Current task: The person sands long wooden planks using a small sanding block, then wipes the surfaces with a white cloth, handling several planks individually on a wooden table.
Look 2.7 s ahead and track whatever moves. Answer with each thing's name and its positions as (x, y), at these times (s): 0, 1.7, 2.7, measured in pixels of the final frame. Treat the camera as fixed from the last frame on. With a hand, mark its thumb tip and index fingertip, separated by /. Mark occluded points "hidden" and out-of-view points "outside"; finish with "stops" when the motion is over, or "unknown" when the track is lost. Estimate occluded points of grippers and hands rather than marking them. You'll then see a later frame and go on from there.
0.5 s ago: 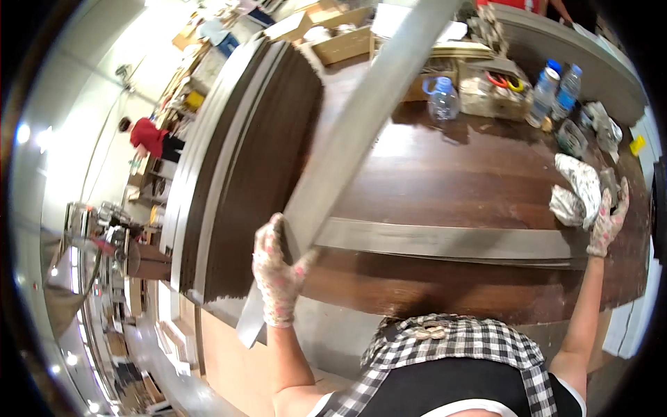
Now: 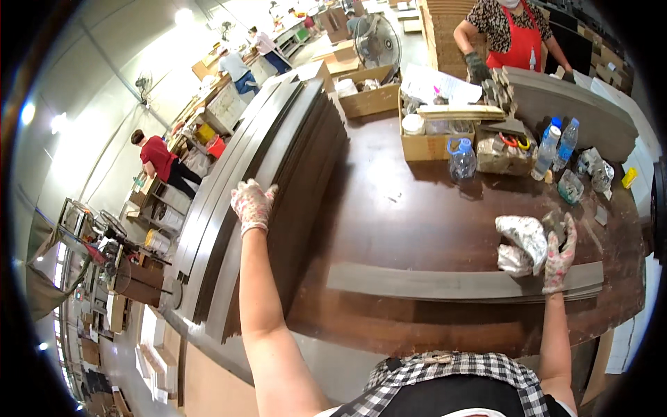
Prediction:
long grey wooden plank: (267, 172) (252, 220) (252, 220)
crumpled white cloth: (522, 244) (452, 330) (438, 325)
small sanding block: (554, 226) (343, 260) (451, 264)
left hand: (272, 189)/(250, 187) (432, 327)/(428, 313) (443, 295)/(438, 274)
right hand: (553, 236)/(566, 216) (352, 268)/(345, 252) (463, 273)/(463, 257)

